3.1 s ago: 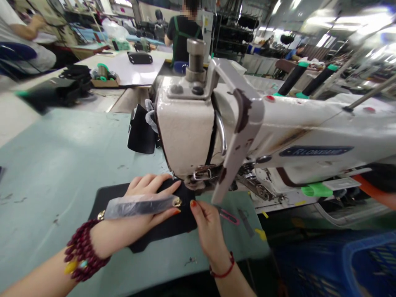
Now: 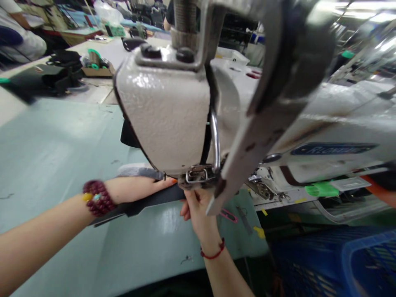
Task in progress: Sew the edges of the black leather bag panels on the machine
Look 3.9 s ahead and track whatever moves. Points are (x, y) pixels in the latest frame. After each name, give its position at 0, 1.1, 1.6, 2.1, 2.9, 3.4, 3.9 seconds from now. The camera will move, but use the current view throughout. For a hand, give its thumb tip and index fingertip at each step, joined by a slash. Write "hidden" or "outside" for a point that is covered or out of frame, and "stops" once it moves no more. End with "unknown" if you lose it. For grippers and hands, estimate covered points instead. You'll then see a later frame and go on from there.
black leather bag panel with plastic-wrapped handle: (144, 199) (148, 195) (147, 189) (145, 189) (149, 201) (132, 206) (154, 238)
right hand: (185, 183)/(184, 211) (190, 193)/(188, 212) (188, 189)/(182, 203) (183, 200)/(178, 213) (188, 195)/(177, 200) (173, 186)/(168, 202) (178, 192)/(185, 209)

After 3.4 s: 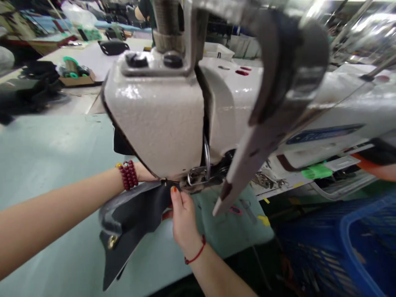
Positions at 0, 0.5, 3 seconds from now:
black leather bag panel with plastic-wrapped handle: (136, 216) (164, 244) (188, 249)
right hand: (175, 189)/(172, 206) (181, 195)/(190, 210) (197, 221)/(209, 239)

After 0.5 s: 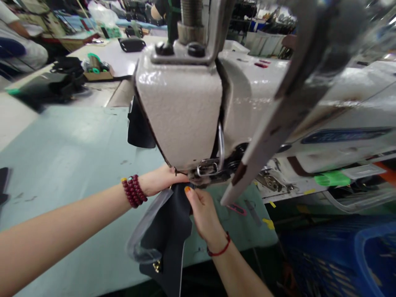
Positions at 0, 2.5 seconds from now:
black leather bag panel with plastic-wrapped handle: (168, 231) (190, 240)
left hand: (194, 177)/(199, 171) (179, 214)/(184, 196)
right hand: (187, 188)/(194, 204) (200, 215)/(211, 233)

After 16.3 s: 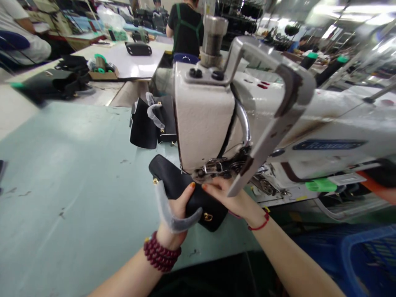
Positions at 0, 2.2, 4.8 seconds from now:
black leather bag panel with plastic-wrapped handle: (184, 195) (175, 197) hidden
left hand: (195, 186)/(189, 170) (172, 181)/(179, 181) unknown
right hand: (205, 185)/(203, 191) (193, 195)/(192, 212) (197, 197)/(194, 209)

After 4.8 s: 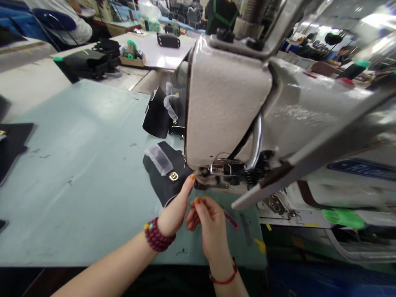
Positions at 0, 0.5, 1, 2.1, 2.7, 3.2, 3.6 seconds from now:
black leather bag panel with plastic-wrapped handle: hidden (167, 176) (162, 176) (154, 190) (155, 186) (156, 187) (148, 184)
right hand: (196, 196)/(190, 208) (206, 193)/(198, 199) (190, 182)/(187, 200) (196, 182)/(193, 196) (193, 194)/(186, 204) (202, 198)/(191, 206) (194, 195)/(190, 217)

